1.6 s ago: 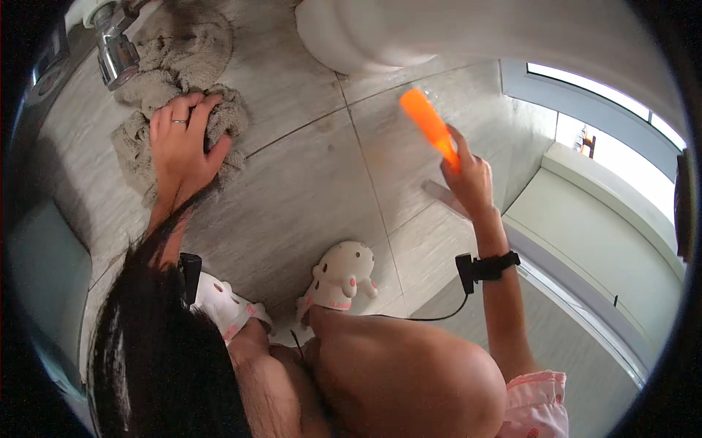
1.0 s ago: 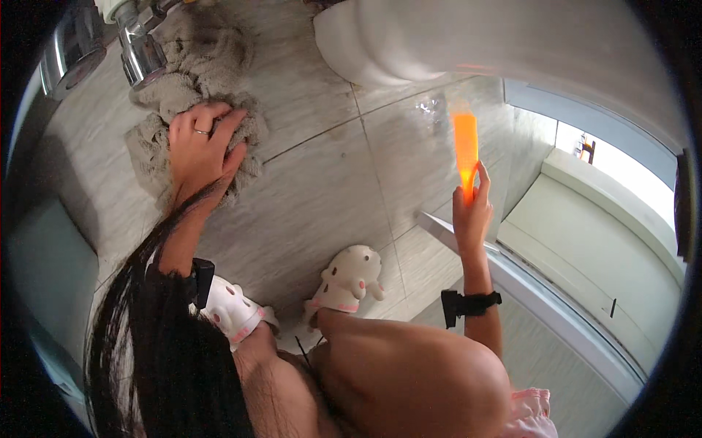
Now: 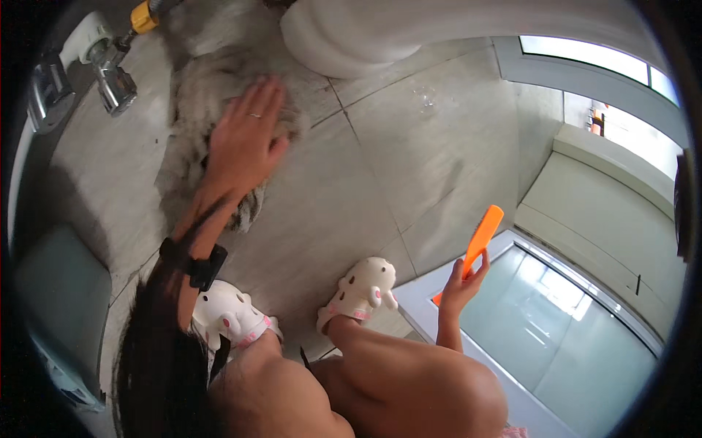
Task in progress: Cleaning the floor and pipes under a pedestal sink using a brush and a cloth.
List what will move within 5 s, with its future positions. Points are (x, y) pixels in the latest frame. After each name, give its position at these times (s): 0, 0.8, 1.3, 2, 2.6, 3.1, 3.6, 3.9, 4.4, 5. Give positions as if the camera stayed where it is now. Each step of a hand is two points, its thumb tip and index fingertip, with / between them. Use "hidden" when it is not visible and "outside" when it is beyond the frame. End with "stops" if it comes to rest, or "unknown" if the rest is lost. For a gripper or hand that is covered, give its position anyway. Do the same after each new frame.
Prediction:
orange scrub brush: (478, 243) (425, 181) (377, 154) (371, 164) (361, 147) (325, 111) (318, 100) (320, 98) (310, 98) (344, 121)
gray-brown cloth: (219, 131) (219, 142) (209, 138) (206, 109) (225, 147) (194, 124) (196, 127) (199, 131) stops
white-framed frosted glass door: (554, 328) (522, 284) stops
left hand: (280, 133)/(278, 86) (311, 130)/(313, 89) (283, 140)/(285, 109) (267, 75)/(266, 36) (295, 173)/(309, 135) (236, 154)/(235, 115) (231, 150)/(233, 114) stops
right hand: (460, 260)/(482, 247) (414, 206)/(435, 185) (379, 181)/(395, 160) (375, 193)/(387, 179) (365, 174)/(380, 148) (353, 142)/(338, 115) (349, 129)/(328, 105) (349, 120)/(326, 101) (333, 135)/(316, 107) (356, 157)/(350, 121)

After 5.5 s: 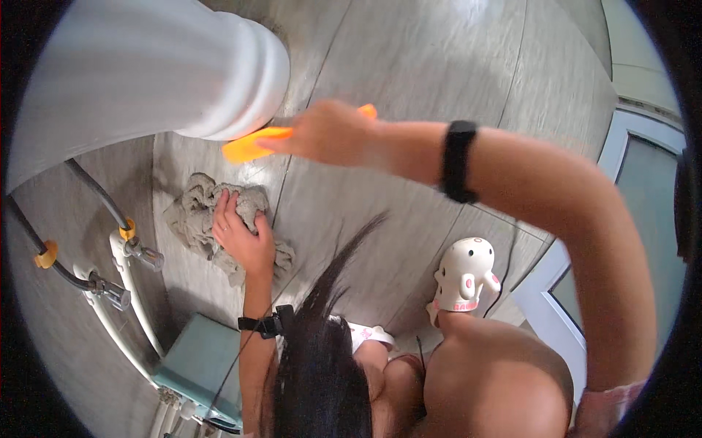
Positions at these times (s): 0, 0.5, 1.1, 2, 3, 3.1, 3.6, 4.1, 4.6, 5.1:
orange scrub brush: (271, 140) (248, 152) (349, 99) (372, 114) (334, 144) (330, 148) (252, 146) (277, 155) (263, 156) (279, 170)
gray-brown cloth: (224, 222) (216, 217) (221, 221) (244, 198) (227, 205) (230, 209) (222, 231) stops
left hand: (254, 213)/(234, 194) (257, 215)/(236, 192) (254, 218)/(233, 196) (302, 181)/(290, 147) (276, 199)/(259, 166) (289, 228)/(277, 194) (271, 254)/(249, 230) (272, 255)/(249, 232) (269, 252)/(248, 229) (269, 250)/(248, 228)
right hand: (310, 143)/(269, 143) (286, 170)/(258, 152) (370, 139)/(368, 101) (393, 150)/(393, 114) (369, 168)/(359, 139) (366, 172)/(352, 144) (293, 161)/(269, 138) (308, 180)/(286, 144) (295, 184)/(279, 144) (319, 191)/(297, 164)

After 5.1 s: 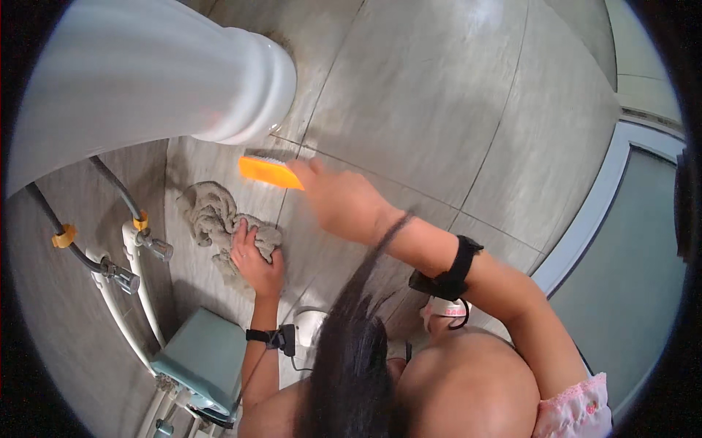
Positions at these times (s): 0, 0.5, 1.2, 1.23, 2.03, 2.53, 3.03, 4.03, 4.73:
orange scrub brush: (283, 175) (276, 162) (266, 175) (271, 175) (260, 175) (249, 168) (253, 155) (276, 160) (220, 148)
right hand: (318, 195)/(299, 171) (319, 182)/(303, 165) (289, 199)/(277, 176) (295, 202)/(287, 180) (275, 202)/(271, 183) (267, 195)/(260, 173) (270, 179)/(266, 166) (301, 177)/(295, 166) (237, 187)/(229, 155)

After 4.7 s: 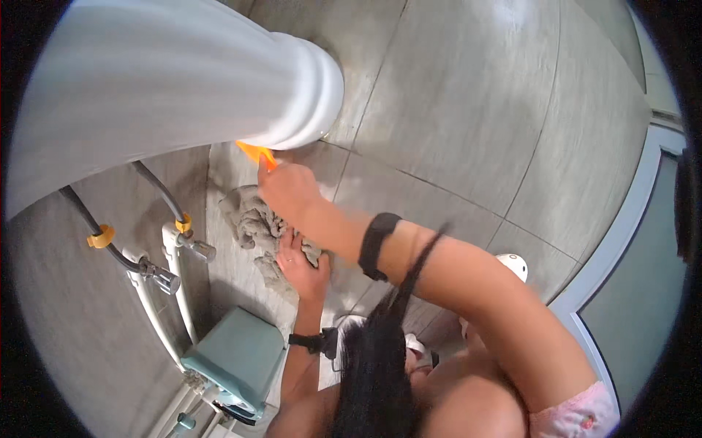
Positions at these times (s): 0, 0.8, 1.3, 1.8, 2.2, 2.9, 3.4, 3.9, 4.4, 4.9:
orange scrub brush: (261, 157) (248, 159) (399, 183) (424, 150) (442, 139) (491, 150) (449, 143) (462, 133) (456, 130) (444, 137)
gray-brown cloth: (267, 232) (266, 235) (244, 210) (249, 204) (323, 212) (267, 225) (283, 272) (279, 243) (273, 252) (278, 274)
left hand: (322, 252)/(298, 235) (323, 255)/(302, 235) (247, 181)/(227, 170) (283, 178)/(261, 159) (403, 197)/(389, 157) (281, 211)/(256, 194) (279, 273)/(253, 261) (240, 208)/(219, 177) (229, 230)/(208, 212) (228, 272)/(214, 271)
right hand: (279, 195)/(269, 163) (267, 185)/(260, 166) (440, 217)/(414, 187) (453, 194)/(437, 155) (468, 186)/(455, 145) (500, 198)/(500, 157) (475, 192)/(465, 150) (484, 179)/(476, 141) (480, 179)/(472, 138) (470, 180)/(466, 135)

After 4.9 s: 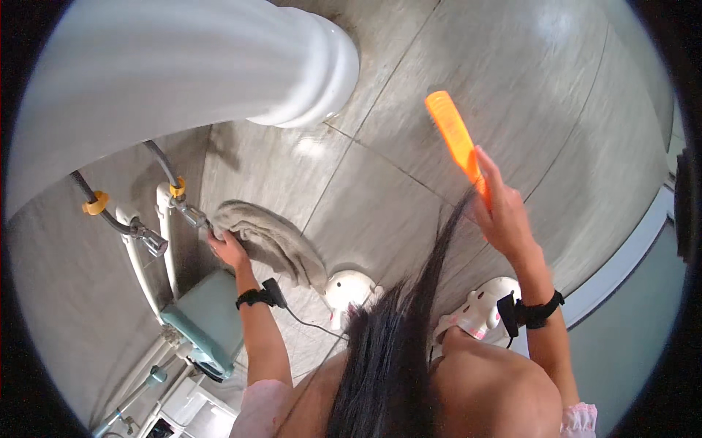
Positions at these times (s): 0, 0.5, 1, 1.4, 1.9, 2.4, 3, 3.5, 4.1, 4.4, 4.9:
orange scrub brush: (458, 142) (462, 137) (455, 120) (446, 121) (406, 111) (411, 92) (366, 121) (356, 117) (322, 140) (359, 120) (335, 137)
gray-brown cloth: (268, 239) (264, 197) (267, 181) (298, 195) (313, 207) (319, 216) (302, 231) (305, 219) (309, 219) (314, 215) (314, 215)
left hand: (219, 230)/(205, 227) (228, 150)/(208, 138) (236, 136)/(225, 126) (307, 197)/(290, 168) (326, 217)/(313, 197) (321, 230)/(302, 218) (331, 238)/(317, 221) (341, 228)/(328, 201) (340, 222)/(328, 198) stops
right hand: (475, 192)/(482, 147) (478, 188)/(483, 144) (469, 173)/(481, 130) (470, 175)/(476, 133) (448, 104)/(431, 93) (456, 83)/(457, 82) (418, 114)/(414, 113) (411, 107)/(412, 108) (378, 124)/(376, 120) (399, 104)/(402, 106) (380, 122)/(384, 118)

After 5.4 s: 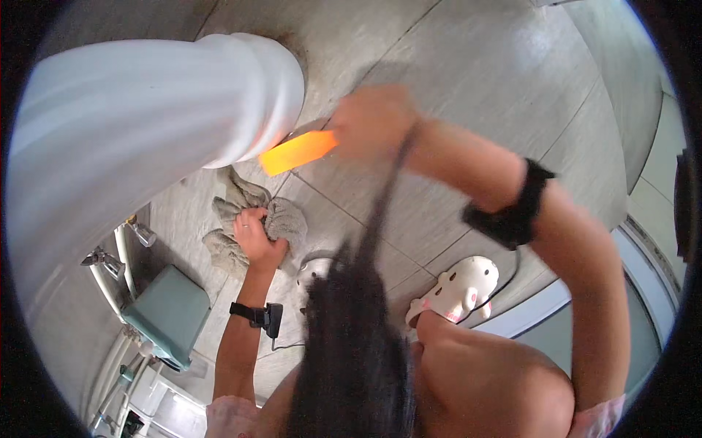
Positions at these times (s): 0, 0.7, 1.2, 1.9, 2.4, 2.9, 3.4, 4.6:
orange scrub brush: (307, 149) (277, 163) (459, 50) (444, 63) (436, 58) (411, 79) (423, 82) (299, 171)
gray-brown cloth: (253, 227) (253, 229) (254, 212) (298, 184) (280, 210) (261, 204) (255, 219) (267, 232)
left hand: (272, 237)/(260, 218) (271, 227)/(254, 208) (272, 198)/(247, 165) (349, 169)/(327, 112) (272, 208)/(250, 171) (264, 201)/(243, 166) (242, 207)/(208, 179) (251, 252)/(229, 241)
right hand: (331, 145)/(341, 138) (321, 156)/(327, 153) (481, 94)/(477, 106) (473, 104)/(468, 116) (472, 97)/(467, 109) (448, 113)/(444, 122) (458, 123)/(455, 133) (348, 187)/(321, 173)

